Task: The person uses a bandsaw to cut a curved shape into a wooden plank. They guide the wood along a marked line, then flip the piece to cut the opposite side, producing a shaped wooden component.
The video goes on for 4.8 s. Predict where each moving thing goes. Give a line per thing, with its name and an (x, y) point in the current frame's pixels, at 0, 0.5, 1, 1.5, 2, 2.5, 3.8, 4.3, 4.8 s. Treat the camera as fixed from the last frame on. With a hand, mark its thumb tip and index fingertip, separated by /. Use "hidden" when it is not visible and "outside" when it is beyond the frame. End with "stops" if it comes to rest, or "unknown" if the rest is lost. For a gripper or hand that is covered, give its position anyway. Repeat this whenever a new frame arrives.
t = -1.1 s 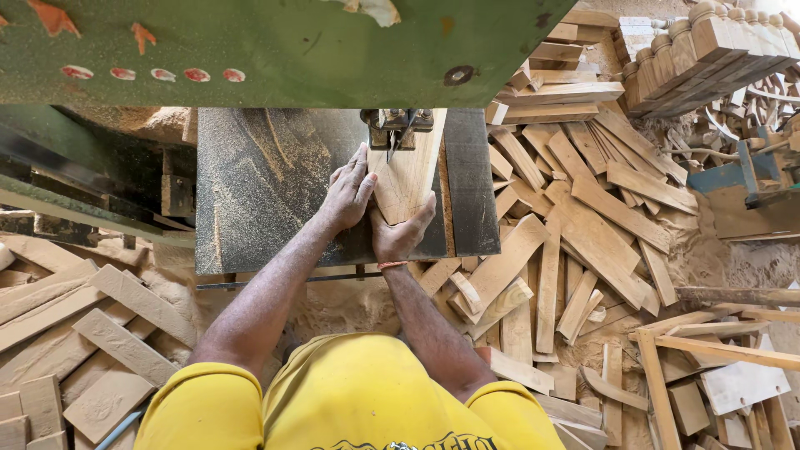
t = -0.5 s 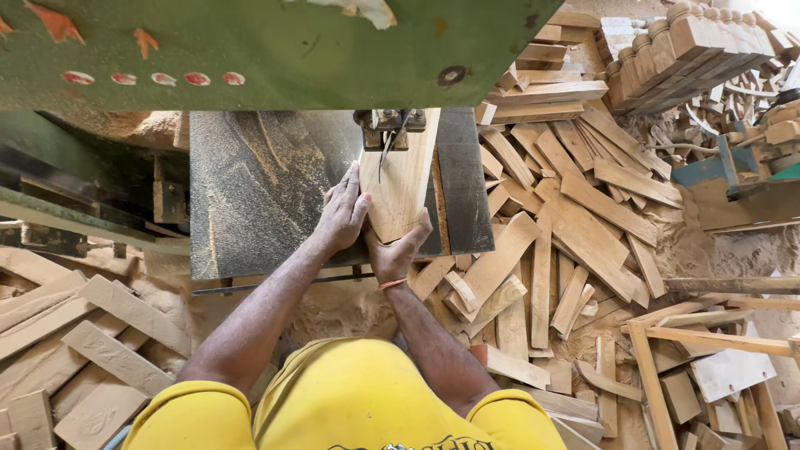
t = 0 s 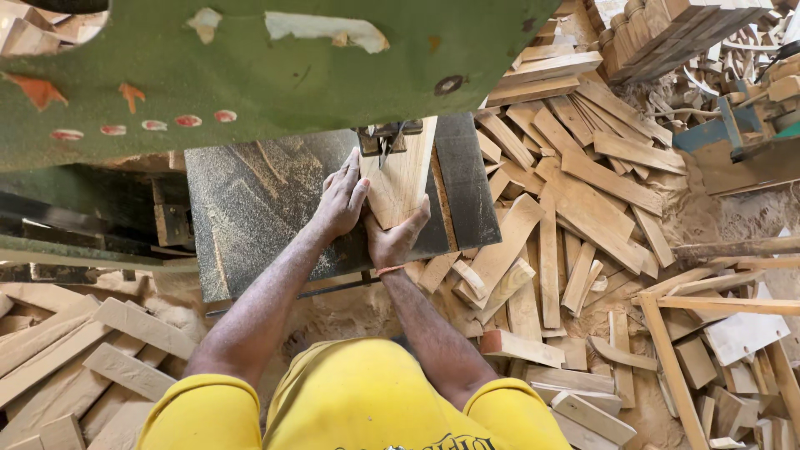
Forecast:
left hand: (366, 180)/(354, 148) (365, 176)/(355, 145) (365, 179)/(355, 147) (364, 168)/(358, 138) (363, 180)/(355, 149) (364, 166)/(364, 149) (371, 160)/(379, 149) (372, 147)/(374, 144) (370, 144)/(373, 142)
right hand: (367, 209)/(426, 194) (365, 207)/(426, 194) (362, 210)/(423, 200) (359, 198)/(423, 194) (357, 212)/(418, 203) (356, 197)/(421, 198) (356, 187)/(420, 195) (357, 180)/(418, 192) (354, 176)/(419, 188)

